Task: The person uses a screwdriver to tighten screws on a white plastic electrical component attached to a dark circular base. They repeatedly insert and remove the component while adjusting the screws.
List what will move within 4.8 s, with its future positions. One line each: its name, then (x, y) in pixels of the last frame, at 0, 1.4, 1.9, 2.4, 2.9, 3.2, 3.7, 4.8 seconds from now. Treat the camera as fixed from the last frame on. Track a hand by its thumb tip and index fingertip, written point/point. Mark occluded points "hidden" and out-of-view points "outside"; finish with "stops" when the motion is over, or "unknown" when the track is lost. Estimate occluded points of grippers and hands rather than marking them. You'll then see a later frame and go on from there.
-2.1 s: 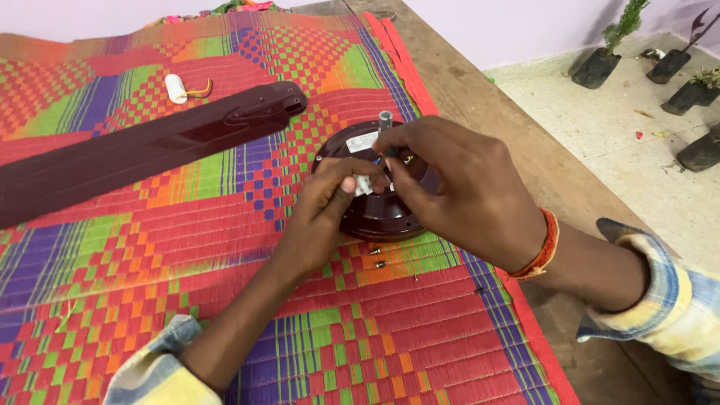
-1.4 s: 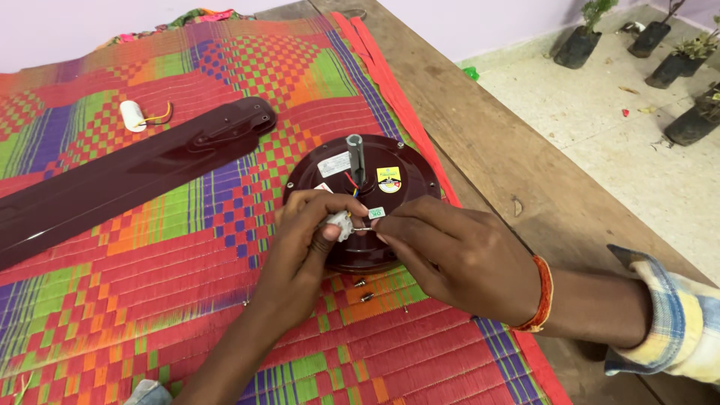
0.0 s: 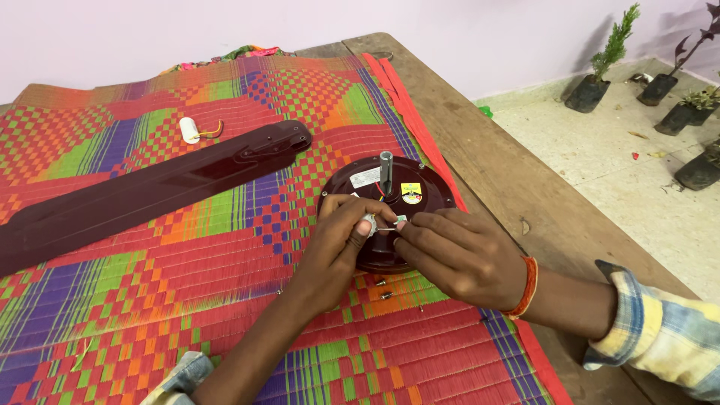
left hand: (372, 218)/(391, 217) (390, 230)/(385, 224) (379, 221)/(387, 219) (399, 242)/(389, 224) (392, 232)/(385, 227) stops
right hand: (412, 250)/(401, 236) (405, 241)/(412, 234) (422, 250)/(405, 236) (416, 253)/(403, 235) (402, 247)/(399, 232) (404, 238)/(413, 226) (417, 239)/(411, 235) (409, 257)/(406, 250)

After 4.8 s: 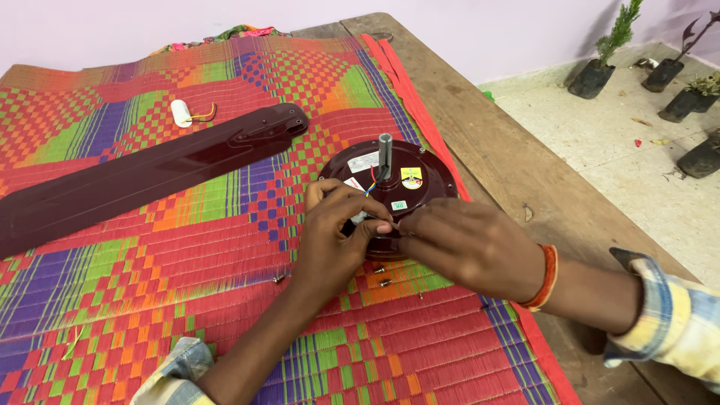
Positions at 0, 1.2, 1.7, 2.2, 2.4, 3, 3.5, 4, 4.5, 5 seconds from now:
white plastic terminal block: (359, 217) (364, 220) (363, 220) (359, 211) (354, 207) (362, 204) (362, 203) (358, 193) (368, 199) (370, 201)
small screwdriver: (396, 225) (397, 222) (408, 225) (406, 213) (401, 204) (402, 223) (406, 217) (408, 212) (422, 212) (414, 217)
left hand: (390, 224)/(385, 219) (396, 225)/(391, 217) (393, 222)/(389, 214) (366, 217)/(383, 194) (354, 211)/(367, 190) (346, 227)/(372, 202) (350, 208)/(356, 190) (359, 205)/(353, 190) (365, 209)/(362, 193) (353, 207)/(362, 189)
right hand: (409, 247)/(405, 240) (416, 256)/(401, 238) (406, 243)/(409, 217) (412, 224)/(414, 209) (409, 213)/(409, 203) (406, 230)/(405, 221) (412, 225)/(407, 214) (413, 221)/(408, 205) (422, 213)/(415, 204) (417, 220)/(402, 198)

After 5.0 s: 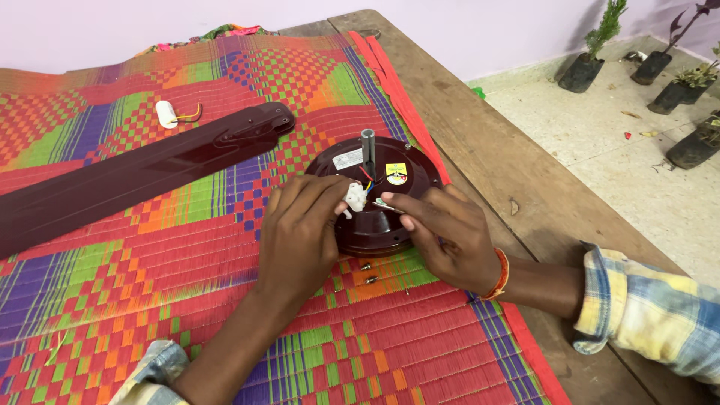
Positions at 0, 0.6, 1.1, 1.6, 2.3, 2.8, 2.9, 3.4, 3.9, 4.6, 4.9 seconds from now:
white plastic terminal block: (356, 197) (332, 193) (325, 194) (354, 203) (365, 210) (367, 209) (369, 210) (363, 214) (356, 197) (344, 184) (336, 175)
small screwdriver: (399, 211) (385, 217) (380, 218) (388, 213) (392, 212) (390, 213) (391, 214) (385, 218) (397, 198) (392, 206) (390, 209)
left hand: (339, 203)/(348, 185) (316, 188)/(339, 176) (309, 187)/(335, 177) (331, 206)/(349, 191) (359, 213)/(365, 184) (359, 213)/(370, 185) (359, 214)/(374, 190) (352, 216)/(367, 196) (345, 205)/(350, 179) (340, 188)/(348, 167) (337, 185)/(345, 162)
right hand: (403, 214)/(387, 193) (386, 226)/(379, 211) (383, 227)/(374, 211) (390, 223)/(383, 206) (403, 207)/(397, 209) (408, 209)/(394, 205) (406, 210)/(396, 208) (412, 215)/(391, 210) (401, 198)/(395, 193) (395, 208)/(392, 203) (392, 211)/(389, 205)

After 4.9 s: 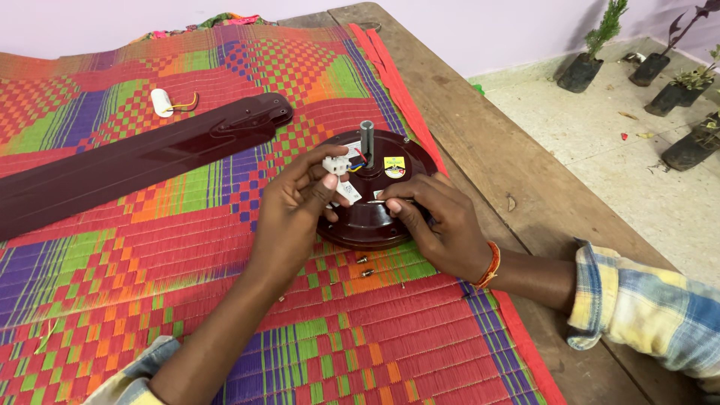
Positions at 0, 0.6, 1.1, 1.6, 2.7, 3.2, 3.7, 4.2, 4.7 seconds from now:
white plastic terminal block: (335, 166) (321, 166) (336, 178) (341, 199) (328, 185) (323, 190) (323, 190) (329, 193) (339, 200)
small screwdriver: (389, 201) (385, 207) (385, 210) (382, 213) (382, 213) (382, 215) (371, 231) (373, 229) (389, 204)
left hand: (336, 176)/(345, 153) (322, 174)/(329, 148) (330, 190)/(342, 164) (323, 192)/(346, 181) (308, 179)/(330, 164) (314, 188)/(325, 175) (333, 202)/(337, 172) (342, 202)/(340, 175) (320, 201)/(355, 172)
right hand: (391, 203)/(388, 197) (386, 212)/(383, 207) (385, 213)/(384, 207) (382, 217)/(380, 209) (382, 218)/(380, 211) (379, 223)/(379, 215) (369, 238)/(367, 228) (373, 234)/(369, 226) (385, 211)/(383, 203)

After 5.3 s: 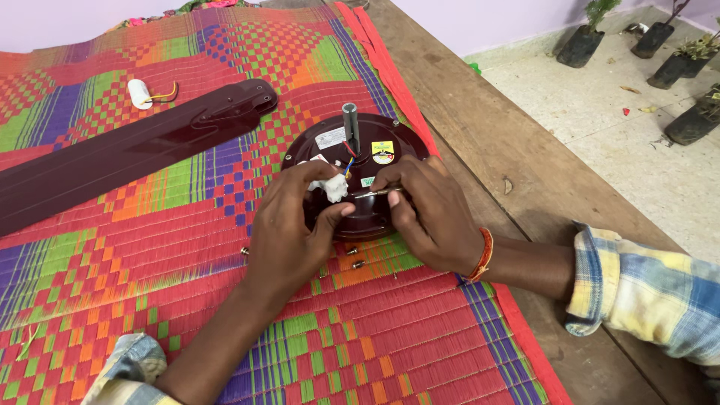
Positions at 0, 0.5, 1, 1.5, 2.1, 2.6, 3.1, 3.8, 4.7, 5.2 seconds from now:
white plastic terminal block: (334, 188) (311, 179) (316, 183) (321, 188) (320, 187) (319, 185) (323, 189) (326, 193) (329, 199) (332, 200)
small screwdriver: (380, 192) (378, 185) (365, 191) (366, 185) (366, 186) (366, 186) (368, 186) (367, 191) stops
left hand: (352, 203)/(329, 170) (311, 184)/(314, 164) (319, 187)/(319, 164) (328, 194)/(326, 174) (326, 193)/(323, 172) (324, 189)/(320, 169) (328, 193)/(323, 172) (324, 196)/(326, 180) (322, 201)/(332, 185) (330, 203)/(334, 188)
right hand: (391, 194)/(380, 185) (381, 190)/(368, 178) (375, 196)/(369, 185) (374, 194)/(368, 179) (375, 192)/(369, 180) (375, 194)/(369, 181) (375, 194)/(369, 179) (378, 201)/(363, 177) (382, 204)/(361, 183) (384, 202)/(370, 190)

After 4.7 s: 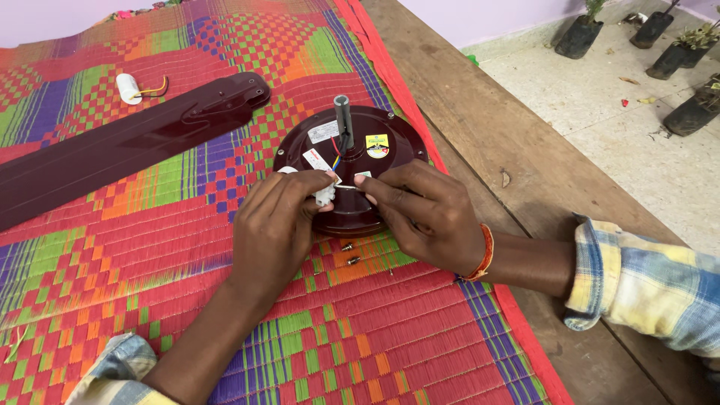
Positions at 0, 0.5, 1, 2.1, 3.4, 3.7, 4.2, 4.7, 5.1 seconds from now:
white plastic terminal block: (324, 195) (328, 196) (328, 194) (332, 196) (329, 188) (326, 183) (322, 177) (322, 180) (321, 183)
small screwdriver: (359, 189) (360, 188) (358, 186) (362, 190) (362, 186) (369, 175) (375, 202) (373, 189) (371, 187)
left hand: (317, 197)/(327, 181) (325, 199)/(329, 183) (330, 198)/(330, 181) (326, 200)/(336, 180) (331, 197)/(328, 175) (334, 190)/(328, 166) (347, 202)/(344, 191) (326, 190)/(332, 165) (310, 182)/(317, 164)
right hand: (379, 200)/(357, 178) (381, 197)/(366, 185) (371, 198)/(359, 182) (382, 201)/(373, 204) (382, 190)/(374, 198) (374, 178)/(370, 168) (357, 211)/(364, 197) (371, 194)/(377, 185) (367, 194)/(373, 184)

